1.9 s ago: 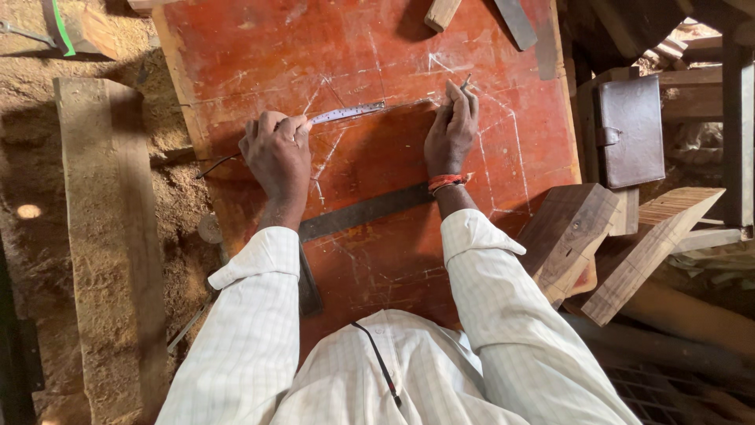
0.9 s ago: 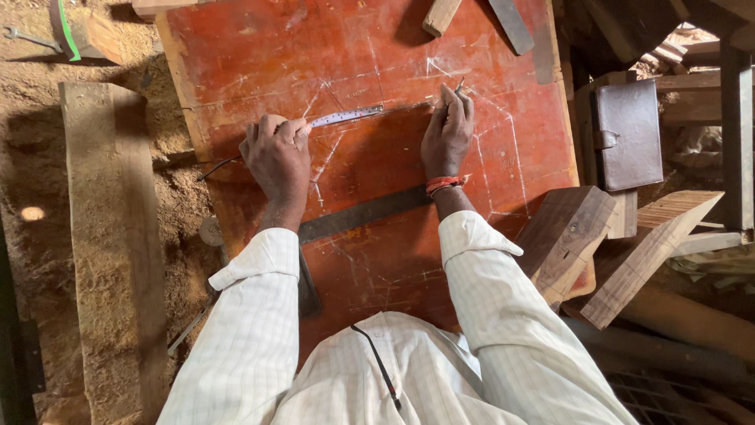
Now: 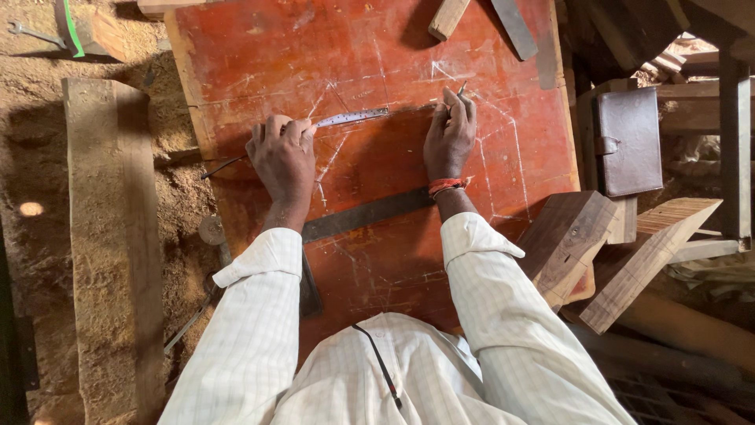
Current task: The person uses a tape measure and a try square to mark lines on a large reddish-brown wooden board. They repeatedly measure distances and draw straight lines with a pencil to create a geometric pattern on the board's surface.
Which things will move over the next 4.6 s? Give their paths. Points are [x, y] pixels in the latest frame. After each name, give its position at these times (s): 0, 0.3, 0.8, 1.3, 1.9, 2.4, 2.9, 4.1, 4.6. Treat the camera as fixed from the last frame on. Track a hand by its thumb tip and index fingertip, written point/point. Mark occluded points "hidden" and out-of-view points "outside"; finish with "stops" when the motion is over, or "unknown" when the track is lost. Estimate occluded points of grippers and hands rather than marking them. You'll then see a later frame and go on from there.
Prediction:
white tape measure: [300, 130] [299, 130] [301, 131] [304, 155] [316, 235] [328, 306] [342, 303] [404, 281] [403, 279]
dark pencil: [460, 92] [460, 91] [461, 91] [460, 92] [385, 261] [398, 297] [339, 292] [408, 266] [407, 264]
left hand: [312, 128]/[305, 126] [312, 129]/[305, 127] [312, 129]/[304, 126] [316, 150]/[311, 151] [359, 332]/[360, 303] [249, 295]/[218, 280] [272, 287]/[229, 265] [289, 270]/[232, 250] [288, 268]/[232, 246]
right hand: [444, 104]/[445, 91] [443, 103]/[445, 90] [443, 104]/[445, 91] [444, 102]/[446, 91] [374, 276]/[369, 262] [385, 309]/[382, 293] [346, 331]/[334, 300] [403, 302]/[398, 268] [400, 302]/[398, 266]

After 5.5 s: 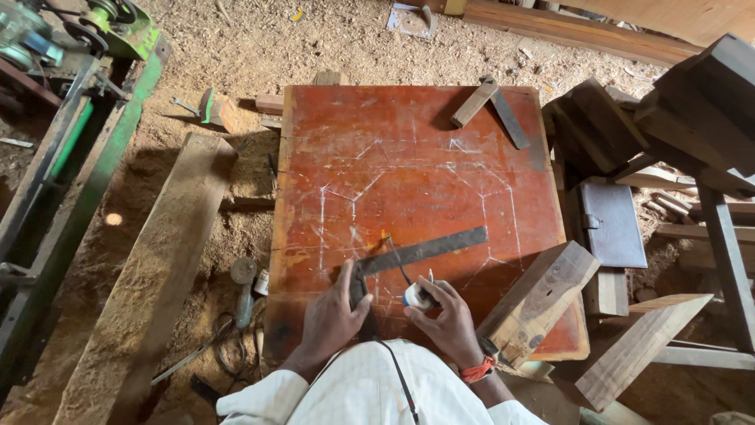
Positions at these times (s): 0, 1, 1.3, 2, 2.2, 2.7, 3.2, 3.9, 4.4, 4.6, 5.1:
white tape measure: [419, 296] [317, 307] [310, 298] [309, 164] [318, 161] [321, 159] stops
black metal try square: [403, 256] [389, 240] stops
dark pencil: [433, 282] [340, 293] [335, 279] [381, 227] stops
left hand: [372, 295]/[347, 253] [319, 313]/[327, 267] [314, 298]/[322, 261] [322, 163]/[313, 163] [330, 162]/[327, 160] stops
right hand: [407, 311]/[419, 278] [328, 304]/[332, 290] [328, 296]/[330, 285] [366, 238]/[374, 225] stops

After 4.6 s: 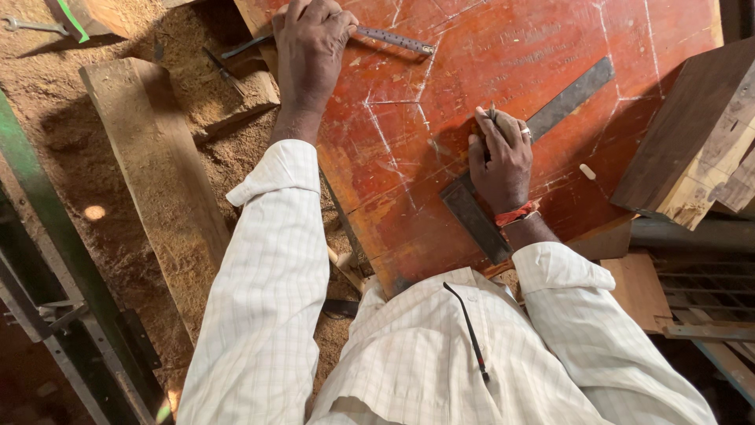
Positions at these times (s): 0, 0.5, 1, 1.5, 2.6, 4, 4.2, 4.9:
dark pencil: [493, 114] [493, 115] [492, 117] [491, 116] [491, 115] [469, 71] [462, 61] [463, 63]
right hand: [477, 136]/[479, 110] [476, 137]/[479, 110] [476, 139]/[478, 112] [475, 139]/[477, 112] [477, 139]/[478, 112] [461, 69]/[461, 62] [452, 58]/[457, 54] [451, 57]/[457, 55]

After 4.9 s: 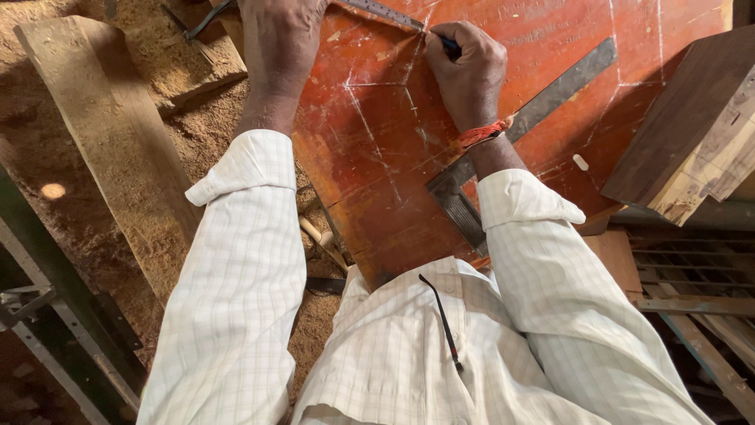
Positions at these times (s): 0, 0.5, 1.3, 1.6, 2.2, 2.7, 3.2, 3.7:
white tape measure: [321, 2] outside [394, 197] [414, 253] [395, 233] stops
black metal try square: [521, 122] [521, 122] [453, 181] [465, 165] [431, 130] stops
dark pencil: [445, 41] [470, 26] hidden hidden hidden hidden hidden hidden
thick dark wooden block: [687, 125] [687, 125] [687, 125] [687, 125] [649, 107] [634, 104] [540, 205] [440, 201]
left hand: outside outside [409, 246]/[393, 216] [420, 238]/[402, 208] [384, 239]/[380, 220] [300, 205]/[298, 191] [216, 117]/[221, 101] [202, 154]/[214, 136]
right hand: [433, 34]/[438, 32] [457, 25]/[454, 21] [440, 275]/[456, 238] [465, 261]/[482, 224] [602, 133]/[634, 113] [623, 129]/[627, 119] [510, 273]/[541, 247] [442, 242]/[452, 210]

